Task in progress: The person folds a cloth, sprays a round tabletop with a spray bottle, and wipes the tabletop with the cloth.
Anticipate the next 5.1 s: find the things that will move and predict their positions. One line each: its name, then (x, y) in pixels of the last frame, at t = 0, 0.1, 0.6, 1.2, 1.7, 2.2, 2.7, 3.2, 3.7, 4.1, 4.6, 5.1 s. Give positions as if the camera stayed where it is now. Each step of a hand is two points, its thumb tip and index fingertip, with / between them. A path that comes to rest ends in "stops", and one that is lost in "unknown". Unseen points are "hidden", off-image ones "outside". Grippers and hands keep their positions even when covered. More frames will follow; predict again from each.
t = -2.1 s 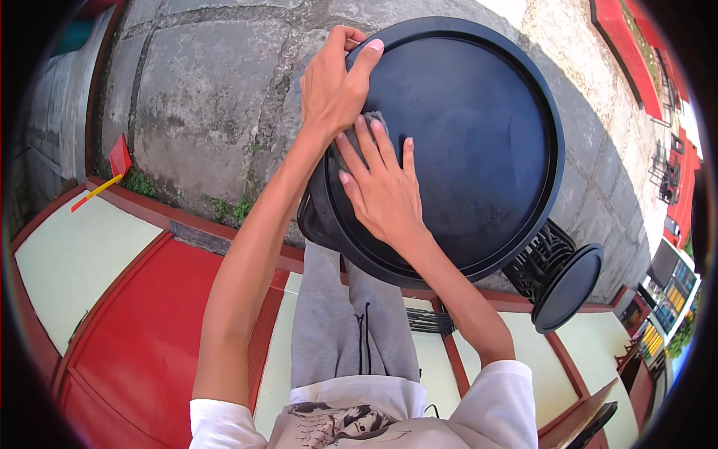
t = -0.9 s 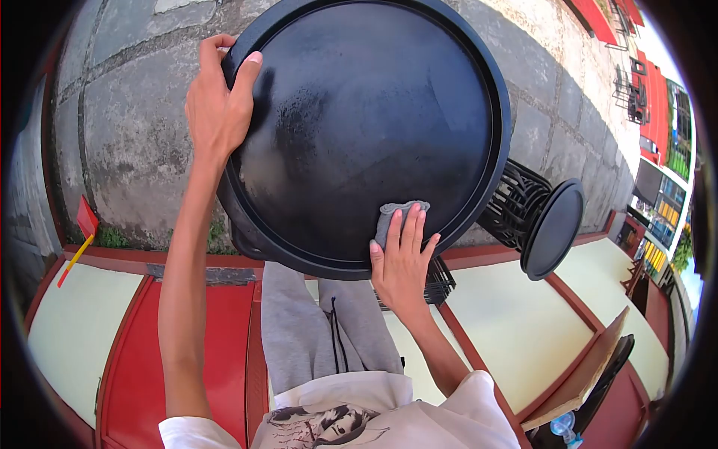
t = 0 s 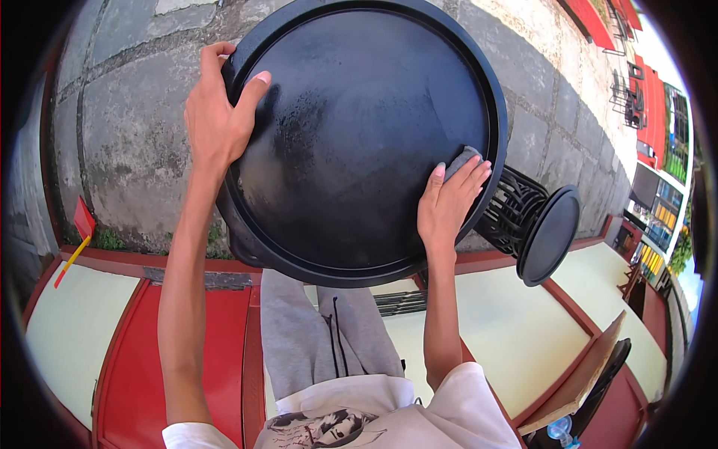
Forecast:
gray cloth: (461, 165) (464, 148) (357, 27) (421, 53) (279, 161) (296, 180) (462, 139) (371, 201) (437, 236) (468, 235) (500, 143) (474, 46)
right hand: (438, 167)/(477, 158) (441, 146)/(482, 140) (316, 42)/(362, 10) (396, 63)/(424, 37) (277, 198)/(264, 158) (282, 217)/(277, 176) (440, 150)/(470, 127) (365, 229)/(379, 192) (443, 245)/(440, 220) (470, 228)/(480, 225) (500, 137)/(512, 127) (472, 34)/(479, 25)

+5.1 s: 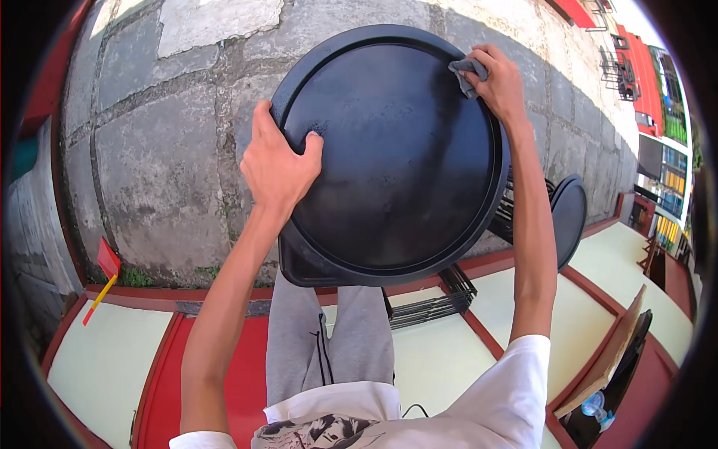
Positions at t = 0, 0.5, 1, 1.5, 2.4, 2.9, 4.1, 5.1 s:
gray cloth: (468, 76) (496, 186) (480, 133) (396, 100) (339, 131) (375, 128) (313, 302) (372, 324)
left hand: (309, 133)/(265, 102) (326, 136)/(300, 106) (340, 139)/(314, 103) (337, 143)/(313, 106) (330, 136)/(312, 95) (299, 119)/(304, 104) (322, 120)/(318, 120) (323, 117)/(315, 112)
right hand: (464, 66)/(469, 57) (497, 183)/(505, 176) (477, 130)/(486, 112) (409, 107)/(397, 88) (344, 132)/(339, 123) (377, 118)/(382, 112) (323, 320)/(316, 292) (373, 331)/(373, 317)

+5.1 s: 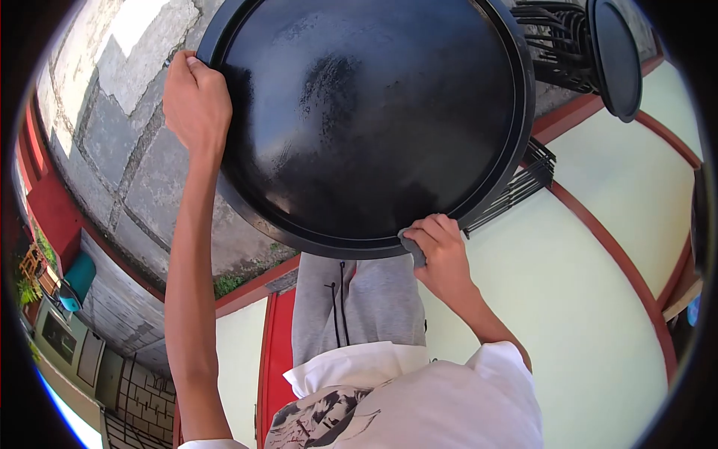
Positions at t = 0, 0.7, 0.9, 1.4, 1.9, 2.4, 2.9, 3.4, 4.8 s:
gray cloth: (413, 246) (455, 222) (484, 194) (516, 50) (570, 112) (530, 139) (533, 130) (524, 45) (236, 3)
right hand: (419, 254)/(410, 237) (460, 225)/(454, 214) (484, 209)/(478, 195) (521, 67)/(511, 60) (577, 106)/(564, 94) (525, 130)/(530, 124) (529, 123)/(534, 116) (514, 37)/(520, 25) (225, 11)/outside

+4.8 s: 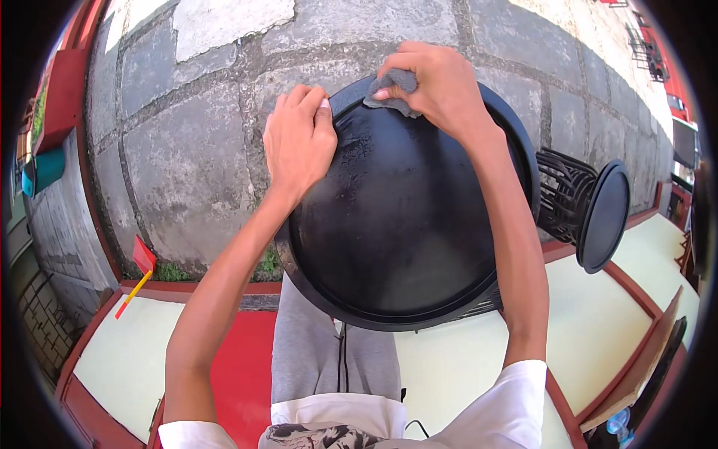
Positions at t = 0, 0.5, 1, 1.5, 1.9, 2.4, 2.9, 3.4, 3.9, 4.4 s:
gray cloth: (393, 90) (463, 104) (344, 123) (301, 198) (293, 223) (295, 262) (310, 294) (429, 322) (503, 315) (458, 330)
left hand: (325, 103)/(323, 101) (311, 99)/(315, 108) (284, 95)/(314, 113) (271, 94)/(316, 109) (303, 103)/(319, 103) (315, 108)/(318, 105) (317, 106)/(317, 102) (313, 97)/(314, 91) stops
right hand: (381, 89)/(385, 69) (458, 99)/(468, 90) (342, 128)/(343, 109) (301, 203)/(294, 184) (303, 232)/(286, 212) (311, 275)/(289, 255) (330, 303)/(308, 291) (440, 338)/(429, 332) (502, 319)/(505, 307) (455, 324)/(460, 318)

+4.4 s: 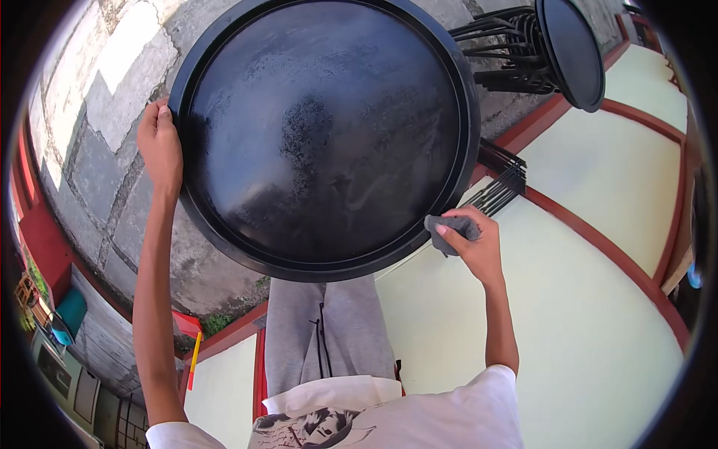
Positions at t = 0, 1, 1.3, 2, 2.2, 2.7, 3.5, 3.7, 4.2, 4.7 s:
gray cloth: (450, 232) (476, 119) (473, 94) (426, 28) outside outside (198, 64) (211, 36) (184, 75) (186, 68)
left hand: (161, 106)/(170, 100) (156, 114)/(165, 107) (157, 115)/(166, 109) (159, 109)/(164, 103) (159, 112)/(163, 107) (160, 108)/(167, 106) (161, 107)/(170, 106) (159, 107)/(168, 108) (158, 109)/(169, 108) (169, 94)/(178, 98)
right hand: (441, 227)/(446, 217) (469, 103)/(484, 88) (465, 80)/(471, 67) (406, 19)/(409, 2) outside outside (189, 91)/(176, 59) (205, 59)/(197, 33) (172, 103)/(164, 70) (174, 83)/(187, 44)

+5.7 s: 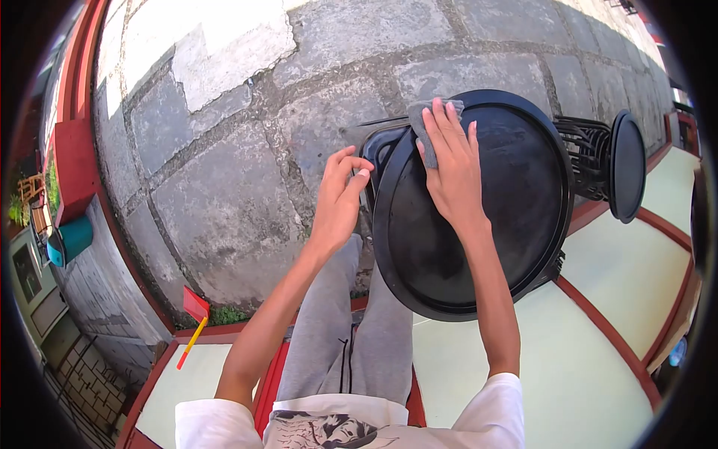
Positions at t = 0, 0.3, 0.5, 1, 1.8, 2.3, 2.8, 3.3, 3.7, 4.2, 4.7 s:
gray cloth: (433, 127) (380, 219) (410, 147) (379, 246) (396, 287) (455, 325) (426, 317) (545, 270) (505, 305) (557, 250) (554, 133)
left hand: (361, 169)/(367, 168) (364, 256)/(379, 254) (360, 258)/(378, 252) (346, 240)/(374, 242) (418, 149)/(408, 125) (423, 152)/(413, 127) (421, 152)/(410, 127) (423, 156)/(408, 128) (422, 163)/(410, 133) (427, 165)/(413, 128) (436, 170)/(417, 126)
right hand: (427, 156)/(423, 115) (399, 244)/(380, 207) (412, 176)/(408, 134) (392, 272)/(378, 241) (400, 316)/(390, 290) (446, 335)/(457, 319) (416, 333)/(428, 313) (537, 275)/(554, 262) (488, 313)/(512, 298) (547, 257)/(564, 240) (547, 144)/(558, 118)

